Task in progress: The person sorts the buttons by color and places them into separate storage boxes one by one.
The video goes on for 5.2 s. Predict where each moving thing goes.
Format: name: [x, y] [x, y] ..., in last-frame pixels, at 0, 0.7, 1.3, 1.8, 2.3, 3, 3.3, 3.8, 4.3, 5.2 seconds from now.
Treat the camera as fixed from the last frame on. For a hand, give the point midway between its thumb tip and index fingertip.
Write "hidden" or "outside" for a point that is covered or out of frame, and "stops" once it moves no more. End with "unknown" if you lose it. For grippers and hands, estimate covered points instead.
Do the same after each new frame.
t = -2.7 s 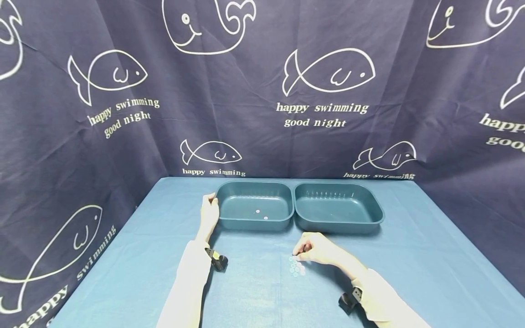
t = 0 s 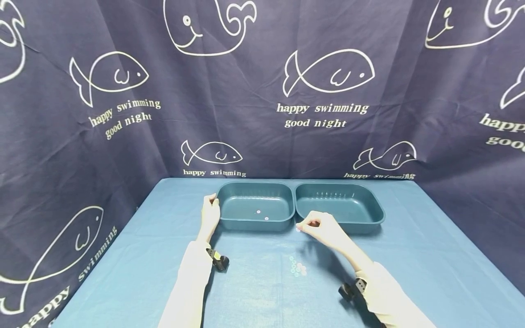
small pink button: [299, 229] [289, 214] [279, 206] [272, 204] [269, 202] [268, 200] [267, 201] [265, 214] stops
right hand: [303, 229] [294, 214] [284, 207] [278, 203] [275, 201] [273, 201] [272, 201] [272, 200] [272, 199] [282, 213]

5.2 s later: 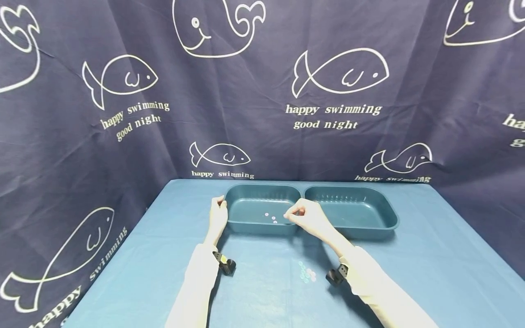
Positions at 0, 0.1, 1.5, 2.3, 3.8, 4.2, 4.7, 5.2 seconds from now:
right hand: [290, 217] [292, 219] [308, 244] [314, 259] [321, 276] stops

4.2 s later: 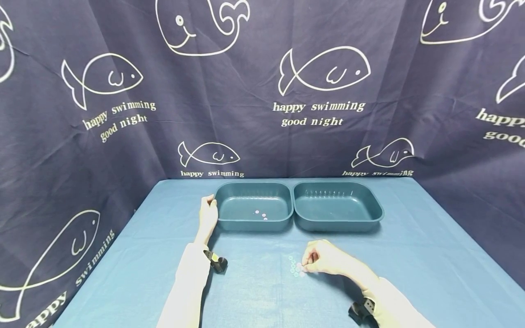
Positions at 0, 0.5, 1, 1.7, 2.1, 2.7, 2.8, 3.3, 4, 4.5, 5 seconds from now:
small pink button: [304, 269] [303, 269] [302, 268] [302, 268] [301, 264] [300, 253] [299, 251] [296, 245] [290, 234] [285, 226] [282, 220]
right hand: [309, 270] [310, 270] [307, 270] [307, 269] [307, 264] [307, 256] [306, 254] [303, 248] [297, 236] [291, 227] [288, 222]

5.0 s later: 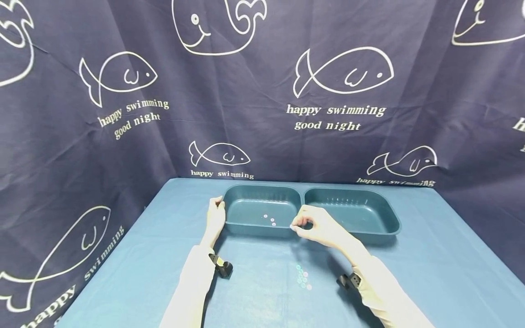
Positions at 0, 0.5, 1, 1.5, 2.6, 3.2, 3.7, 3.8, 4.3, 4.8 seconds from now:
small pink button: [292, 228] [289, 222] [285, 218] [281, 215] [278, 212] [276, 211] [275, 211] [274, 211] [275, 216] [275, 216]
right hand: [298, 230] [294, 224] [290, 220] [287, 217] [283, 213] stops

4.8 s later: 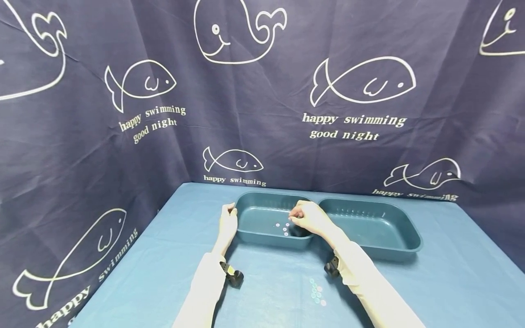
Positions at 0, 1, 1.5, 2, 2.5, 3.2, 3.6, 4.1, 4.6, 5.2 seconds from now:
right hand: [294, 219] [300, 231] [305, 241] [308, 249] [313, 257] [321, 272] [324, 280] [326, 288] stops

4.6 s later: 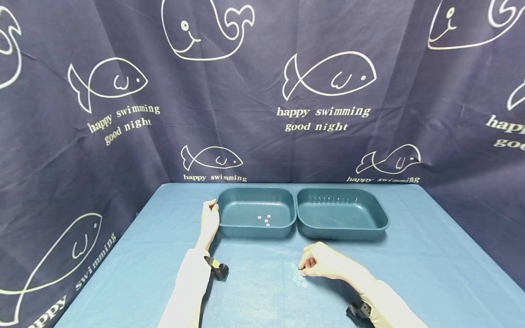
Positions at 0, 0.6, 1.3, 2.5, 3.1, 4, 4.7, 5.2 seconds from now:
small pink button: [300, 272] [300, 272] [298, 265] [285, 242] [280, 230] [277, 222] [275, 216] [273, 214]
right hand: [307, 274] [306, 274] [304, 266] [291, 244] [286, 232] [282, 223] [280, 218] [278, 216]

